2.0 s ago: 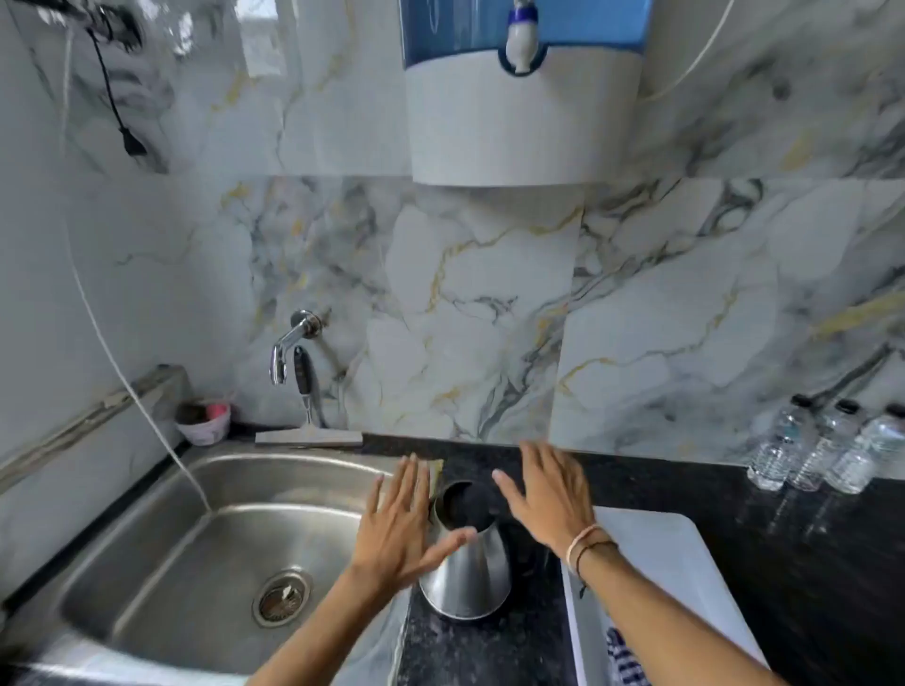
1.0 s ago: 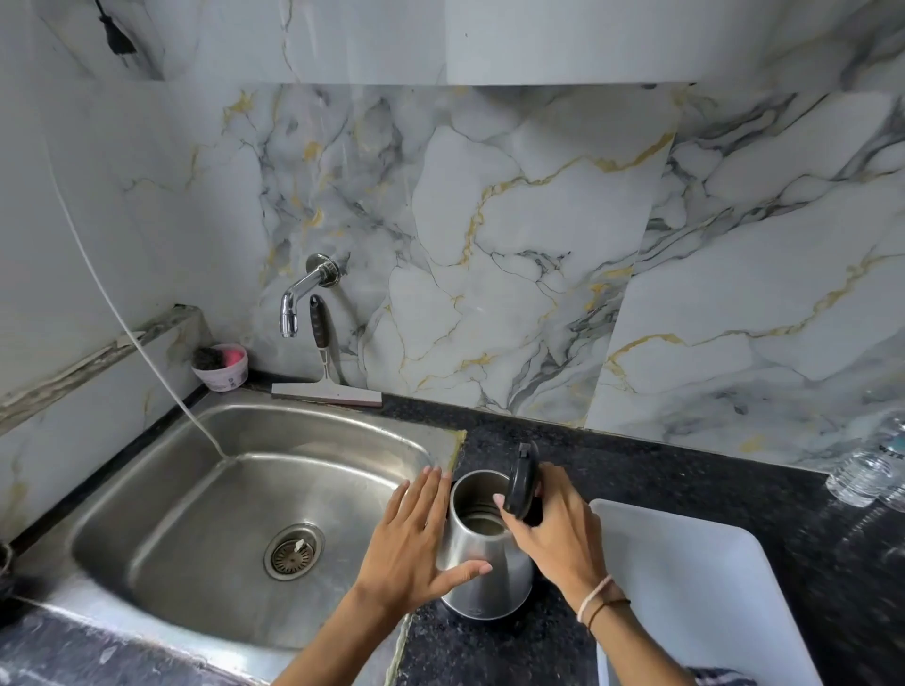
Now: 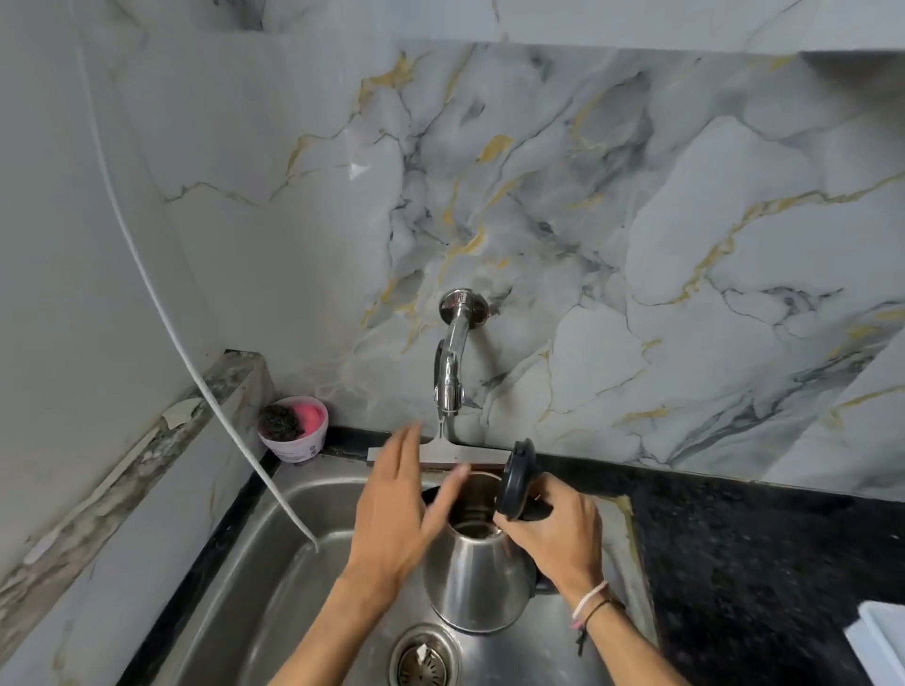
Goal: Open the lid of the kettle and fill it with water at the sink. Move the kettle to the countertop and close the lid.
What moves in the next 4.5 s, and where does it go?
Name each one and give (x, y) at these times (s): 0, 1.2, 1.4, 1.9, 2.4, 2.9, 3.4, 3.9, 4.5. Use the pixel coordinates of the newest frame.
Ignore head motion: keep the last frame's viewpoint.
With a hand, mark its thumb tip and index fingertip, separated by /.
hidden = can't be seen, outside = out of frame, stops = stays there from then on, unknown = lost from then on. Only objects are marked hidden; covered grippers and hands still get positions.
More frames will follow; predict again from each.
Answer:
steel kettle with black lid: (479, 563) (471, 493) (469, 498) (459, 515) (463, 532) (489, 551) outside outside outside
left hand: (466, 470)/(420, 419) (444, 399)/(454, 377) (443, 399)/(452, 378) (444, 400)/(452, 379) (449, 399)/(451, 380) (466, 391)/(457, 395) (766, 685)/(661, 545) outside/(810, 646) (847, 613)/(777, 550)
right hand: (495, 512)/(518, 503) (490, 450)/(517, 451) (487, 453)/(516, 453) (478, 470)/(506, 468) (481, 483)/(507, 479) (506, 498)/(532, 492) (756, 604)/(778, 596) outside (882, 614)/(837, 585)

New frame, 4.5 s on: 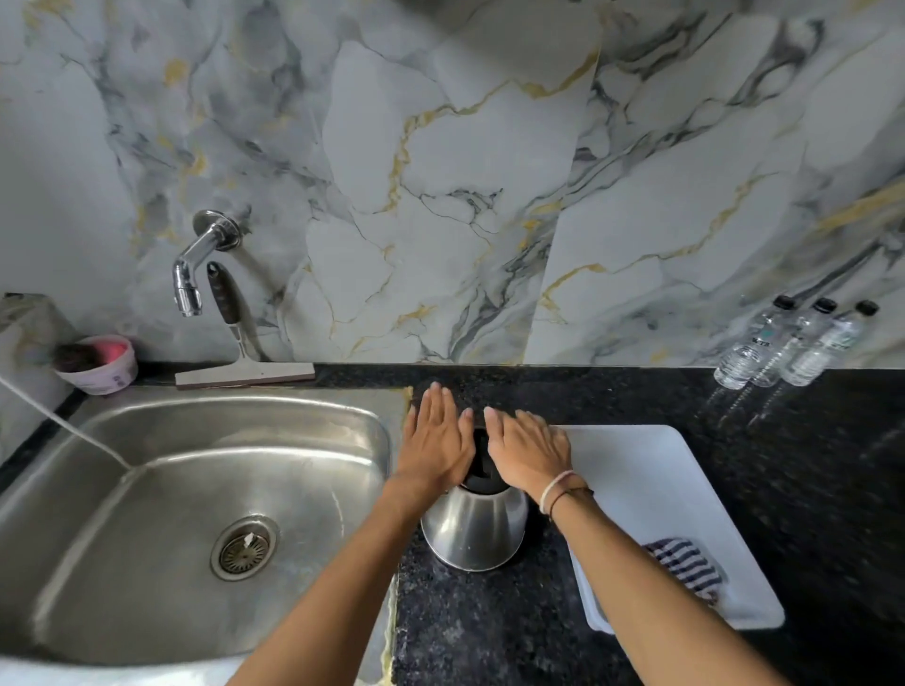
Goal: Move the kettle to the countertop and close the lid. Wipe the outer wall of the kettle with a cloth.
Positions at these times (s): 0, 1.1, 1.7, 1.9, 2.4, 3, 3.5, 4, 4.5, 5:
steel kettle with black lid: (475, 512) (522, 500) (522, 500) (502, 487) (488, 505) (488, 504) (486, 500) (485, 500) (467, 490) (471, 493)
blue and white striped cloth: (684, 569) (666, 584) (498, 540) (488, 521) (441, 512) (470, 533) (484, 535) (398, 483) (435, 448) (425, 498)
left hand: (464, 412)/(442, 384) (658, 585)/(644, 562) (480, 564)/(482, 511) (477, 536)/(463, 496) (411, 492)/(420, 473) (428, 513)/(426, 493) (470, 523)/(429, 512) (397, 470)/(409, 445) (436, 402)/(468, 404) (420, 459)/(432, 444)
right hand: (491, 410)/(493, 405) (703, 596)/(679, 558) (513, 388)/(501, 365) (425, 419)/(418, 393) (421, 428)/(415, 386) (420, 430)/(413, 388) (423, 426)/(417, 385) (430, 420)/(429, 397) (456, 401)/(450, 379) (454, 400)/(454, 371)

